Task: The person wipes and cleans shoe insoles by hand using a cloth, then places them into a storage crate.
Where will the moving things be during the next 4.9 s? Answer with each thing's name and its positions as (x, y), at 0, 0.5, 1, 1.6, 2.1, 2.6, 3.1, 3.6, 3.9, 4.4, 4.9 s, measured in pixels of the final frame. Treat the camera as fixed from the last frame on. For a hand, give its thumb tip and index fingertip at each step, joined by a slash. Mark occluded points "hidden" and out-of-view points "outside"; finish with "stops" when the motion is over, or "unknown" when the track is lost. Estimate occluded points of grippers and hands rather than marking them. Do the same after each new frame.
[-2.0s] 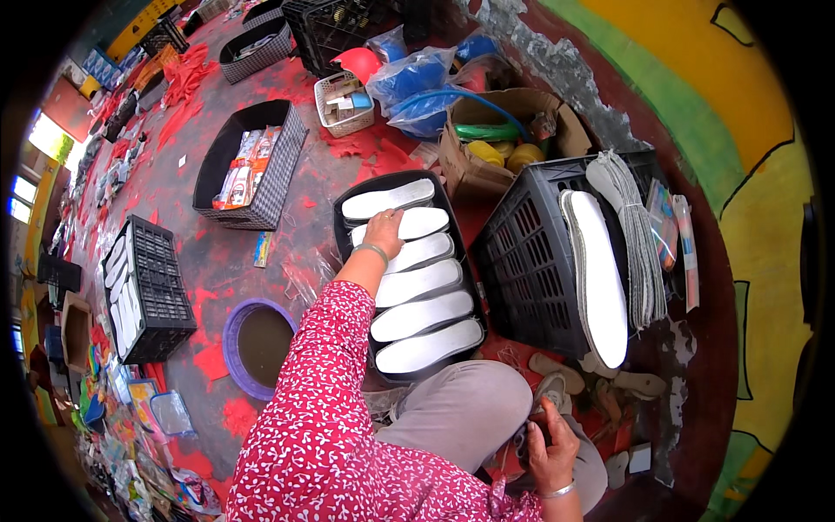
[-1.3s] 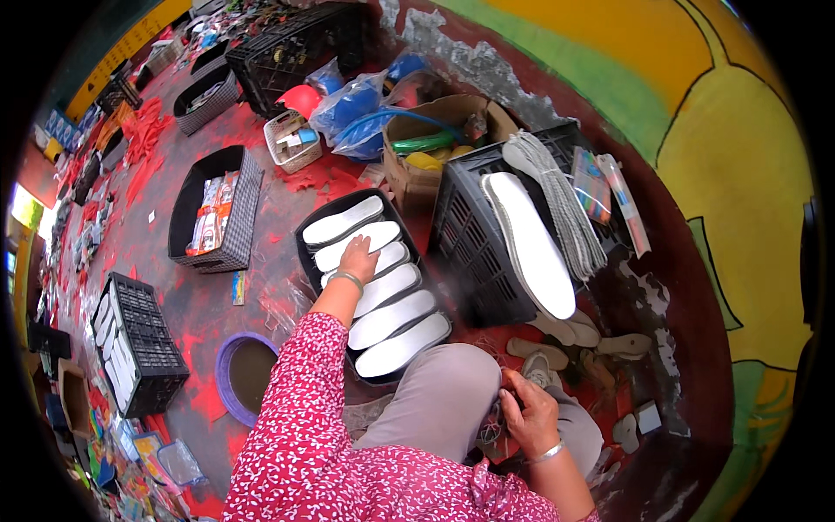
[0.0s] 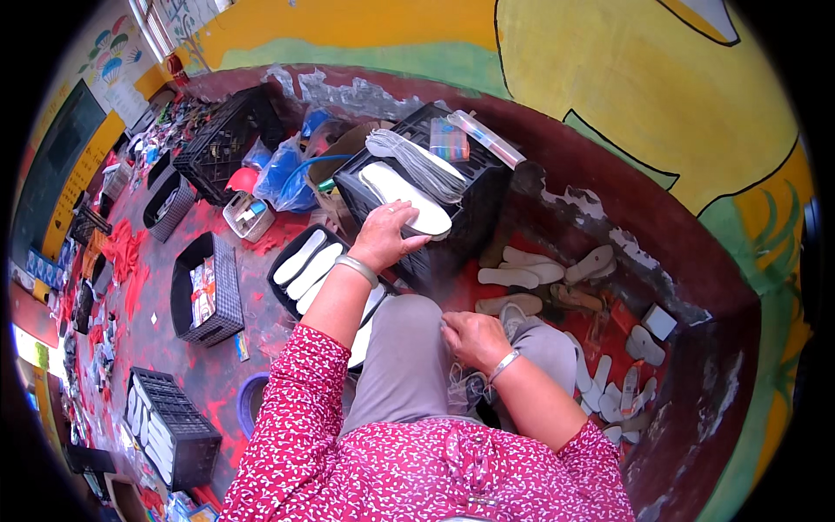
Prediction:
white insole with grey underside: (404, 198) (401, 191) (353, 178) (295, 185) (328, 219) (384, 285) (387, 304) (437, 336) (443, 348) (443, 354) (433, 340)
grey wiping cloth: hidden hidden hidden (457, 324) (452, 320) (456, 356) (457, 376) (484, 287) (475, 300) (461, 302) (461, 317)
left hand: (423, 238)/(415, 212) (411, 220)/(414, 206) (357, 188)/(360, 182) (264, 204)/(266, 195) (284, 231)/(287, 218) (360, 290)/(362, 261) (394, 309)/(413, 294) (443, 343)/(449, 336) (451, 354)/(459, 349) (442, 321)/(449, 325) (431, 311)/(434, 315)

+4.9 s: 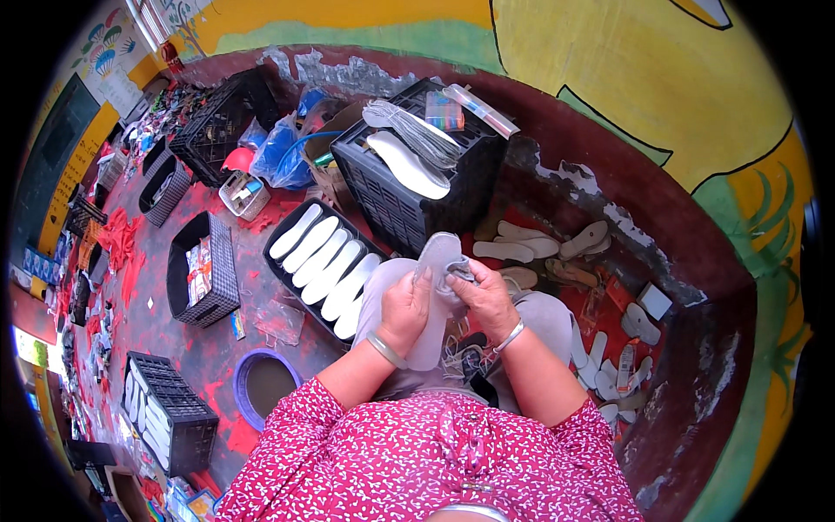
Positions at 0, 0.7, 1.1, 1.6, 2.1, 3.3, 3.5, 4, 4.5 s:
white insole with grey underside: (429, 300) (383, 254) (381, 258) (390, 309) (413, 309) (417, 338) (429, 329) (442, 318) (445, 296)
grey wiping cloth: (457, 277) (430, 307) (431, 314) (472, 254) (451, 297) (464, 282) (475, 269) (520, 246) (483, 273)
left hand: (427, 271)/(430, 276) (352, 222)/(367, 219) (342, 228)/(357, 220) (410, 294)/(398, 292) (414, 309)/(404, 308) (436, 311)/(437, 317) (433, 295)/(460, 315) (435, 299)/(447, 305) (445, 295)/(444, 295)
right hand: (448, 279)/(441, 269) (422, 315)/(421, 308) (424, 322)/(420, 315) (469, 278)/(476, 243) (450, 306)/(445, 288) (462, 276)/(457, 274) (486, 258)/(477, 256) (543, 231)/(525, 225) (483, 262)/(472, 250)

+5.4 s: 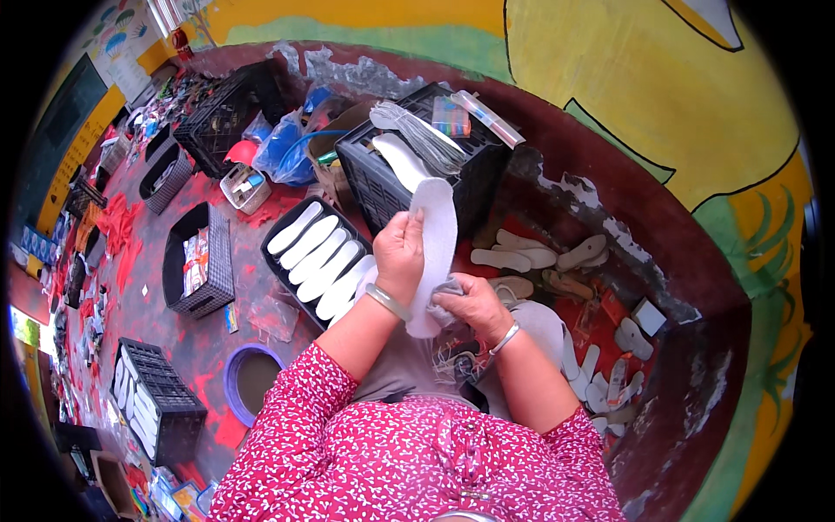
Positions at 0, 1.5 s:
white insole with grey underside: (432, 256) (384, 242)
grey wiping cloth: (446, 299) (444, 270)
left hand: (420, 215)/(419, 234) (382, 232)/(402, 221)
right hand: (437, 296)/(432, 292) (451, 285)/(448, 254)

